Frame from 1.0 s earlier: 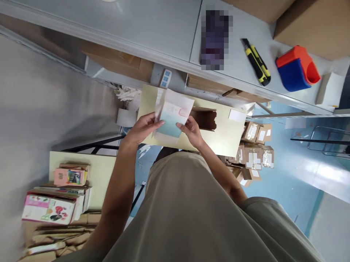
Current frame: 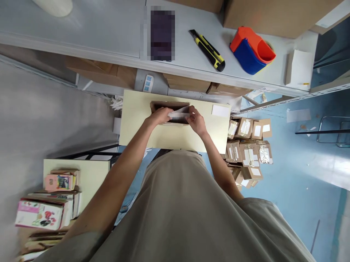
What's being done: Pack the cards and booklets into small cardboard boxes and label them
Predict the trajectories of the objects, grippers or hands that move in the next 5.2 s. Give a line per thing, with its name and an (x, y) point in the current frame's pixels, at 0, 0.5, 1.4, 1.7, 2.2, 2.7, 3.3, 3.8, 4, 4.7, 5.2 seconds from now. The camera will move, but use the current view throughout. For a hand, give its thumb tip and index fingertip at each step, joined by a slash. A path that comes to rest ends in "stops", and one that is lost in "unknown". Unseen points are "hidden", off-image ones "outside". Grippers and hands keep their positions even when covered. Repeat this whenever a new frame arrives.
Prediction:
small brown cardboard box: (170, 113) (170, 113) (171, 115) (171, 116) (172, 117) (176, 123) (177, 122) (177, 122) (177, 122) (174, 118) (174, 118)
orange and blue tape dispenser: (252, 50) (252, 50) (252, 50) (252, 50) (252, 50) (252, 50) (252, 50) (252, 50) (252, 50) (251, 50) (240, 62)
left hand: (171, 119)/(174, 115) (170, 122)/(175, 117) (162, 120)/(162, 115) (166, 125)/(160, 111) (157, 120)/(157, 113) (163, 125)/(163, 118) (163, 123)/(164, 120) (162, 121)/(164, 119) (161, 121)/(163, 119) (234, 73)/(235, 70) (216, 93)/(216, 93)
right hand: (184, 116)/(188, 107) (185, 118)/(188, 110) (183, 118)/(184, 112) (179, 125)/(182, 117) (184, 118)/(184, 111) (189, 124)/(190, 119) (189, 122)/(189, 123) (189, 120)/(190, 121) (189, 120)/(190, 122) (246, 62)/(252, 51) (235, 76)/(239, 72)

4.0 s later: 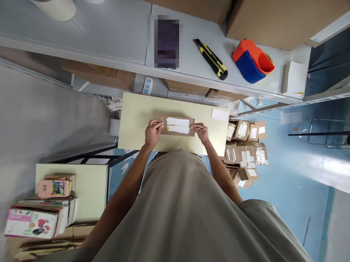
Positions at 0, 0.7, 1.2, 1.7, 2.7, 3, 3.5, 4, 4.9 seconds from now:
orange and blue tape dispenser: (253, 61) (250, 62) (240, 72) (187, 122) (150, 131) (147, 129) (153, 137) (177, 137) (167, 123)
left hand: (161, 125)/(164, 123) (237, 85)/(237, 80) (220, 103)/(219, 102) (179, 133)/(179, 131) (115, 131)/(129, 125) (107, 129)/(122, 126) (131, 125)/(142, 130) (138, 121)/(144, 126) (163, 123)/(163, 121)
right hand: (190, 124)/(190, 126) (247, 73)/(252, 62) (236, 85)/(240, 81) (181, 132)/(187, 124) (149, 143)/(159, 129) (148, 142)/(157, 130) (147, 142)/(160, 137) (162, 138)/(180, 139) (153, 124)/(168, 125)

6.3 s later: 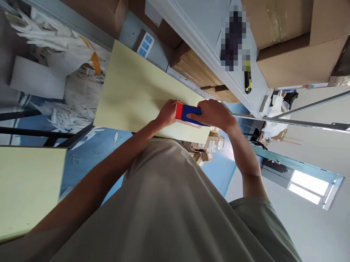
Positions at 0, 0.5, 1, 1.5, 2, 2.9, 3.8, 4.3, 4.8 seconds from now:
orange and blue tape dispenser: (192, 114) (198, 111) (199, 111) (201, 109) (203, 109) (201, 108) (207, 117) (199, 118) (204, 122)
right hand: (189, 115)/(199, 115) (192, 112)/(204, 113) (195, 112)/(205, 112) (197, 112)/(206, 109) (201, 112)/(209, 111) (197, 109)/(208, 109) (201, 118)/(210, 118) (198, 118)/(201, 116) (205, 122)/(206, 121)

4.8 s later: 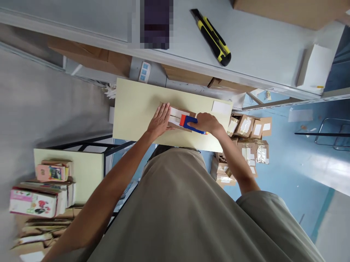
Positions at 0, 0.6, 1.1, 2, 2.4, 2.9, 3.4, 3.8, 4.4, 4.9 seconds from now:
small brown cardboard box: (178, 119) (176, 119) (176, 119) (177, 118) (177, 118) (178, 117) (178, 119) (183, 112) stops
orange and blue tape dispenser: (193, 124) (208, 129) (206, 127) (261, 33) (255, 43) stops
left hand: (178, 126)/(170, 107) (179, 130)/(171, 108) (182, 131)/(170, 110) (241, 113)/(252, 72) (174, 119)/(156, 106) (172, 115)/(165, 116) (163, 117)/(163, 121) (166, 120)/(166, 116) (160, 121)/(161, 110) (206, 114)/(209, 110)
right hand: (189, 124)/(196, 122) (204, 129)/(210, 128) (201, 130)/(205, 129) (256, 52)/(258, 38) (209, 107)/(212, 98) (188, 117)/(194, 118) (194, 118)/(191, 120) (198, 123)/(198, 122) (207, 128)/(205, 122) (224, 115)/(224, 113)

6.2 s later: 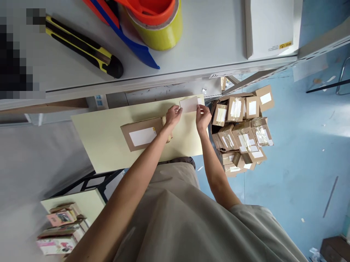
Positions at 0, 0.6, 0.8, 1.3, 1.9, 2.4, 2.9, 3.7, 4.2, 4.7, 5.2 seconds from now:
white adhesive label: (189, 106) (172, 108) (172, 108) (172, 107) (164, 115) (133, 153) (70, 198) outside outside outside (6, 220)
left hand: (182, 108)/(181, 108) (166, 100)/(163, 103) (166, 101)/(164, 104) (165, 103)/(164, 105) (149, 112)/(149, 118) (113, 155)/(125, 152) (70, 202)/(87, 193) (5, 225)/(29, 212) (4, 219)/(21, 212) unknown
right hand: (199, 104)/(196, 106) (178, 99)/(181, 110) (177, 99)/(181, 110) (179, 99)/(182, 108) (180, 99)/(182, 108) (157, 129)/(161, 138) (95, 192)/(127, 183) (41, 194)/(61, 180) (11, 216)/(8, 217) outside/(5, 225) (29, 216)/(53, 208)

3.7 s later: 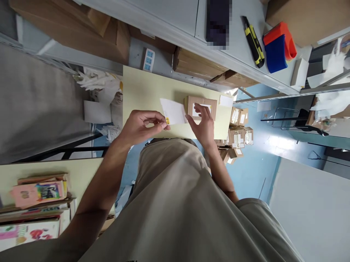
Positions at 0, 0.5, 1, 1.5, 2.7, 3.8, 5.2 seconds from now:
white adhesive label: (174, 112) (152, 118) (159, 110) (184, 119) (211, 121) (199, 110) (198, 110)
left hand: (170, 125)/(165, 127) (155, 124)/(154, 126) unknown
right hand: (186, 113)/(189, 110) (158, 124)/(155, 124) (174, 120)/(173, 125) (194, 122)/(191, 127) (219, 122)/(214, 124) (207, 111)/(206, 114) (207, 109)/(206, 110)

